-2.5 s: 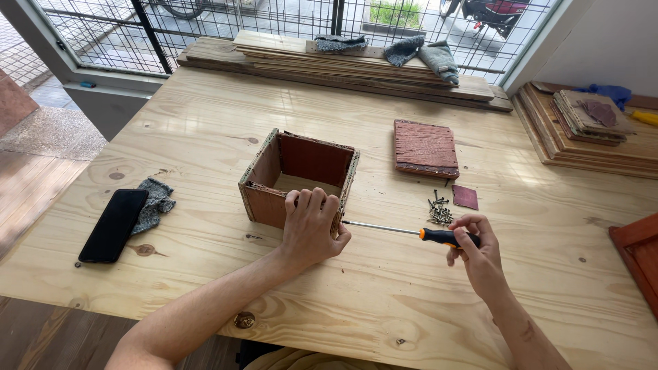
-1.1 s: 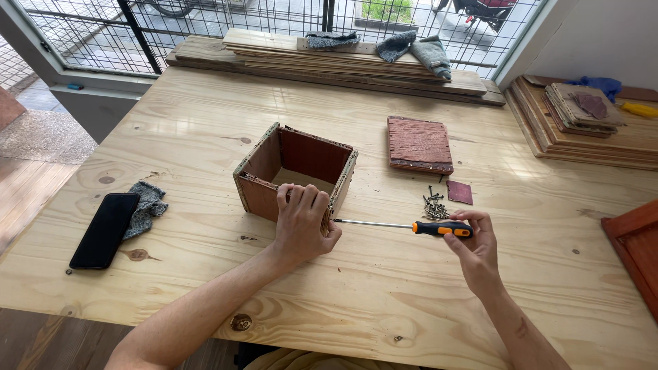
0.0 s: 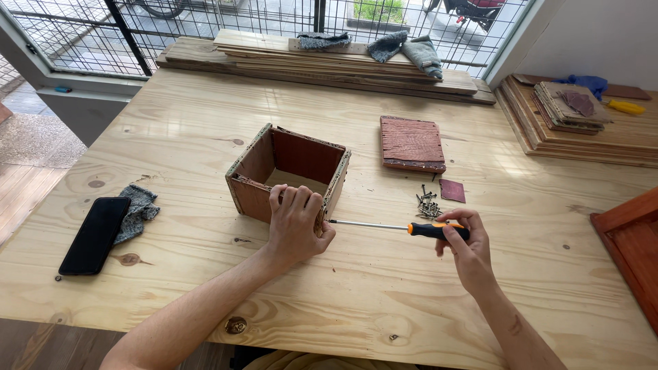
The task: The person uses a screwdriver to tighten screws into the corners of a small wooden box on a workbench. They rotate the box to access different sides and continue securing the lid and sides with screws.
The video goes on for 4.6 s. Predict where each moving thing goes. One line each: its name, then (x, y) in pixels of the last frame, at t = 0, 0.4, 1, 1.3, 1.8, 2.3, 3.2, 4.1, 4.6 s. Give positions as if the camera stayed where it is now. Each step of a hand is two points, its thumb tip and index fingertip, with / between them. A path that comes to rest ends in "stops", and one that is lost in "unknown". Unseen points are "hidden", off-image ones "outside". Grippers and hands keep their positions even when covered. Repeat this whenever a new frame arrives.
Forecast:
black and orange screwdriver: (411, 229) (412, 228) (412, 229) (413, 230) (413, 230) (414, 229) (473, 194) (418, 222) (415, 225)
left hand: (321, 226)/(316, 208) (321, 226)/(316, 208) (321, 226)/(316, 209) (321, 226)/(316, 209) (320, 228)/(314, 210) (322, 227)/(317, 206) (394, 230)/(394, 233) (330, 215)/(323, 197) (325, 220)/(318, 207)
right hand: (448, 226)/(450, 215) (453, 228)/(452, 216) (449, 228)/(449, 216) (454, 225)/(451, 217) (448, 231)/(455, 218) (448, 225)/(450, 219) (507, 205)/(517, 207) (456, 226)/(461, 221) (454, 232)/(459, 225)

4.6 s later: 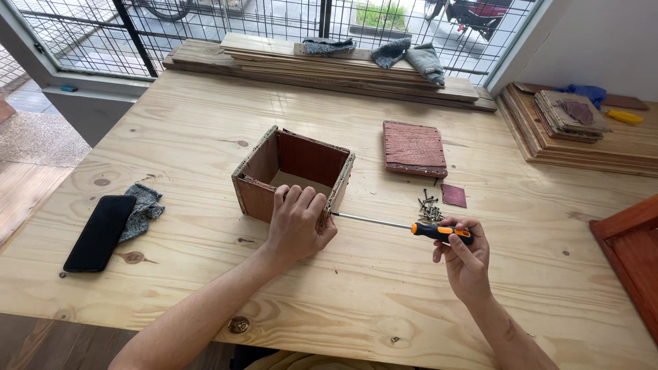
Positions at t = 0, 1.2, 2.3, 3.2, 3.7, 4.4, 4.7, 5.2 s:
black and orange screwdriver: (415, 228) (413, 231) (414, 230) (418, 228) (419, 228) (420, 230) (426, 234) (424, 243)
left hand: (327, 221)/(320, 208) (326, 223)/(319, 211) (328, 222)/(341, 189) (328, 225)/(339, 194) (328, 223)/(339, 193) (328, 221)/(341, 192) (329, 218)/(339, 210) (363, 227)/(364, 232)
right hand: (454, 235)/(459, 228) (445, 240)/(450, 230) (450, 232)/(457, 225) (452, 240)/(465, 224) (460, 232)/(466, 215) (455, 237)/(467, 218) (463, 231)/(472, 221) (452, 229)/(456, 229)

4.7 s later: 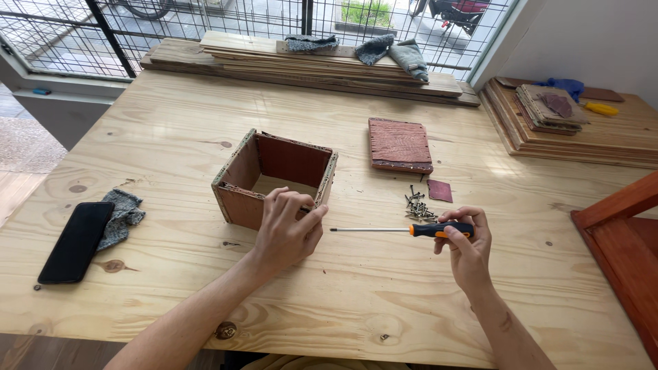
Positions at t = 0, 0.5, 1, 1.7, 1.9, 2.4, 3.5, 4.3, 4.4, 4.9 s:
small reddish wooden box: (276, 181) (276, 185) (276, 185) (287, 187) (293, 186) (297, 185) (283, 184) stops
black and orange screwdriver: (413, 230) (412, 240) (427, 244) (407, 248) (406, 248) (402, 249) (400, 247) (393, 239) stops
left hand: (316, 218)/(325, 209) (350, 225)/(351, 230) (401, 207)/(416, 202) (300, 154)/(312, 152) (296, 148)/(314, 149) (300, 180)/(330, 161) (328, 209)/(304, 192) (322, 226)/(310, 208) (322, 229)/(312, 207) (322, 229)/(315, 205)
right hand: (449, 226)/(458, 215) (439, 225)/(443, 224) (450, 224)/(452, 223) (431, 230)/(430, 227) (430, 230)/(428, 227) (426, 230)/(424, 229) (427, 228)/(421, 229) (423, 225)/(418, 231) stops

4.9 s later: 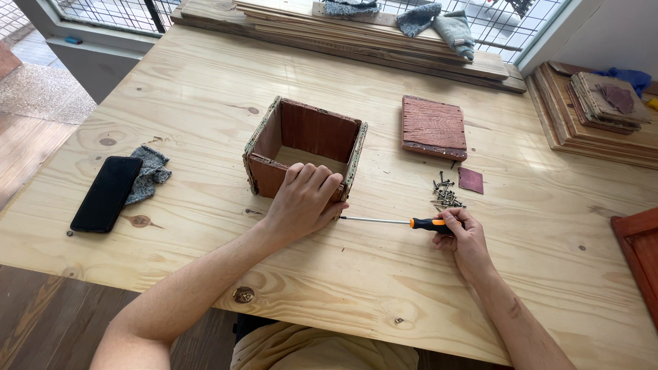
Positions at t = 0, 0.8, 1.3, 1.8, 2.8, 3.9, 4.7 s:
right hand: (446, 212)/(440, 216) (458, 212)/(450, 215) (455, 212)/(446, 216) (453, 216)/(449, 213) (460, 215)/(458, 210) (462, 219)/(460, 210) (462, 216)/(453, 211)

